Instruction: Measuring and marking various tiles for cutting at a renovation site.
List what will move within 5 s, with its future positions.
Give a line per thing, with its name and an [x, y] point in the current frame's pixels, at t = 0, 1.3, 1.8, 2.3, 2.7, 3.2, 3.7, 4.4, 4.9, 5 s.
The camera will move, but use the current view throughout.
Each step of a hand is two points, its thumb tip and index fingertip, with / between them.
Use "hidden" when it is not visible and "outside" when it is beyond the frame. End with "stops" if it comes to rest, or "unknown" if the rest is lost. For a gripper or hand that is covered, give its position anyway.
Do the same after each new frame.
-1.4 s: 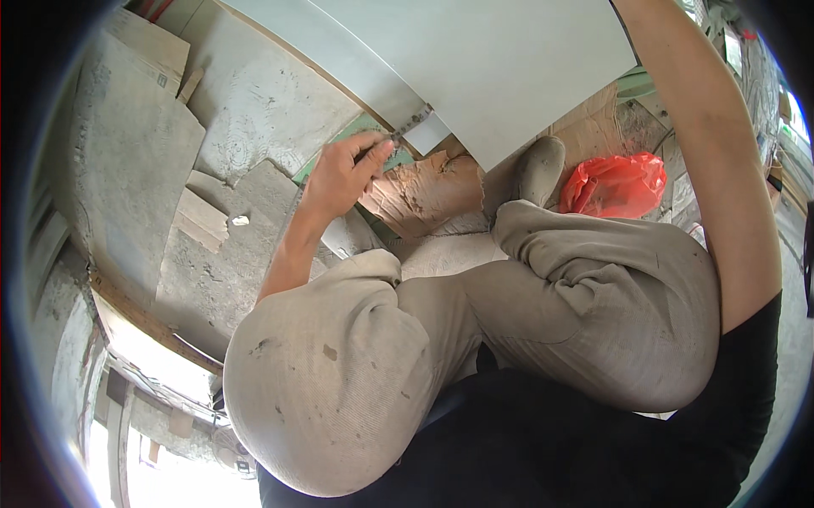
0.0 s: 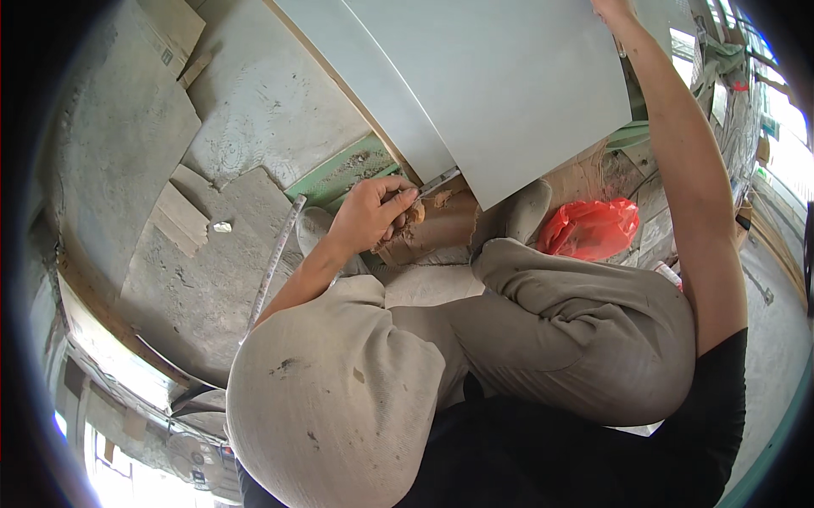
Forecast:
loose metal measuring tape blade: [426, 188] [429, 189] [425, 191] [427, 187] [246, 17] outside stops
large light grey rectangular tile: [509, 70] [509, 84] [502, 81] [499, 64] outside outside outside outside stops
left hand: [414, 194]/[414, 206] [418, 192]/[415, 207] [415, 194]/[410, 209] [416, 192]/[410, 205] [227, 39]/[232, 44] outside outside stops

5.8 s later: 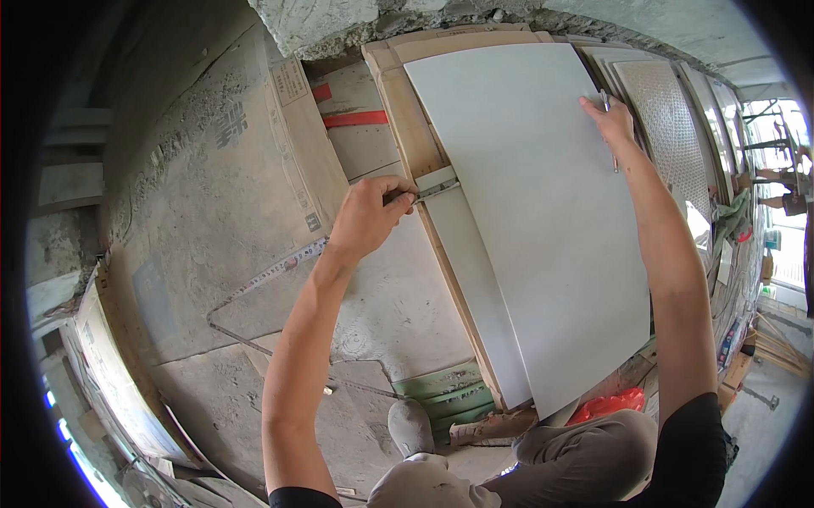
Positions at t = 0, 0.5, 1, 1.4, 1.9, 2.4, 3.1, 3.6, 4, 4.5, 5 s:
loose metal measuring tape blade: [429, 194] [426, 199] [425, 198] [427, 195] [427, 194] [425, 193] [417, 195] [473, 407] [485, 404] [484, 390] [486, 388]
pen-style handheld tile cutter: [608, 112] [607, 113] [607, 110] [608, 110] [609, 109] [608, 105] [602, 109] [619, 201] [626, 228] [632, 237] [632, 243]
large light grey rectangular tile: [547, 210] [546, 209] [545, 210] [544, 209] [545, 208] [543, 206] [538, 209] [555, 266] [561, 287] [566, 285] [568, 285]
left hand: [410, 197]/[411, 195] [408, 200]/[411, 197] [408, 200]/[410, 197] [408, 199]/[411, 196] [408, 199]/[413, 196] [408, 198]/[411, 196] [402, 204]/[406, 202] [476, 400]/[476, 398] [497, 407]/[493, 408] stops
right hand: [580, 102]/[597, 108] [580, 101]/[600, 105] [578, 102]/[602, 103] [580, 102]/[598, 108] [580, 101]/[600, 111] [580, 100]/[599, 112] [573, 102]/[591, 115] [604, 196]/[614, 179] [609, 216]/[620, 199] [615, 230]/[623, 222] [616, 236]/[621, 236]

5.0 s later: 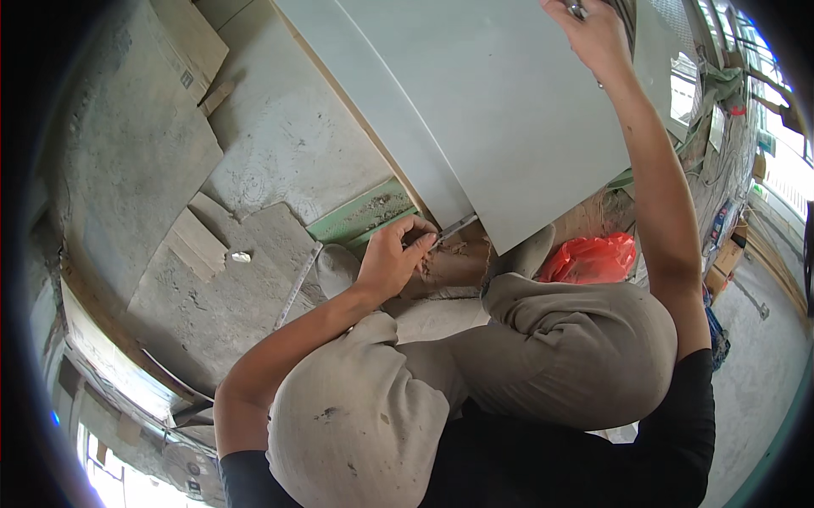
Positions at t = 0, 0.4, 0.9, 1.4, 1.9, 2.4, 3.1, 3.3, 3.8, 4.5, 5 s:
loose metal measuring tape blade: [446, 232] [271, 276] hidden hidden hidden hidden [195, 386] stops
pen-style handheld tile cutter: [576, 11] [570, 24] [664, 245] [712, 406] outside hidden hidden hidden hidden outside [436, 199]
large light grey rectangular tile: [509, 83] [474, 37] stops
left hand: [435, 236]/[434, 238] [261, 292]/[259, 277] unknown
right hand: outside/[559, 6] [546, 19]/[569, 49] [659, 250]/[656, 236] [723, 390]/[710, 383] outside unknown

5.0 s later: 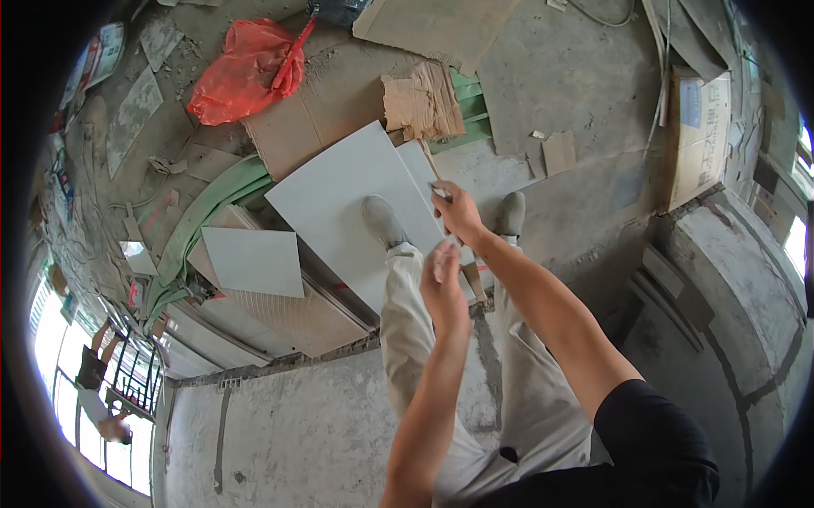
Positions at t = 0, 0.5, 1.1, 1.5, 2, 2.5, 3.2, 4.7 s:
pen-style handheld tile cutter: [443, 203] [415, 165] [418, 162] [417, 161] [415, 160] [419, 169] [434, 198] [460, 249]
left hand: [445, 254]/[445, 246] [451, 254]/[460, 246] [456, 253]/[466, 246] [456, 255]/[466, 246] [376, 273]/[385, 256] [373, 270]/[383, 252] [359, 287]/[366, 262] [355, 306]/[358, 274]
right hand: [433, 199]/[432, 188] [404, 158]/[405, 151] [408, 158]/[409, 153] [406, 157]/[409, 152] [404, 159]/[406, 156] [409, 167]/[410, 165] [426, 195]/[426, 193] [453, 249]/[454, 247]

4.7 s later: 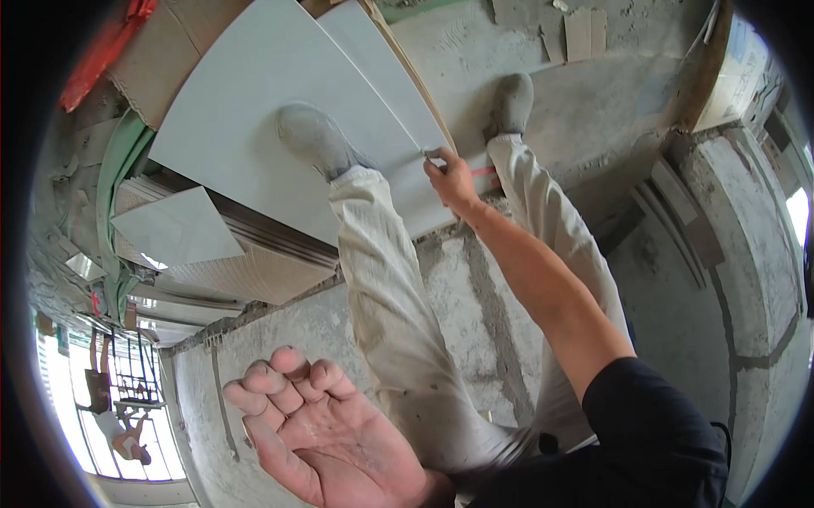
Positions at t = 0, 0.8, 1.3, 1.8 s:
pen-style handheld tile cutter: [436, 163] [455, 178] [448, 185] [448, 208]
left hand: [254, 438]/[231, 372] [258, 433]/[242, 388] [256, 430]/[241, 386] [267, 437]/[244, 371]
right hand: [427, 164]/[427, 160] [444, 183]/[446, 183] [438, 187]/[441, 189] [441, 208]/[441, 208]

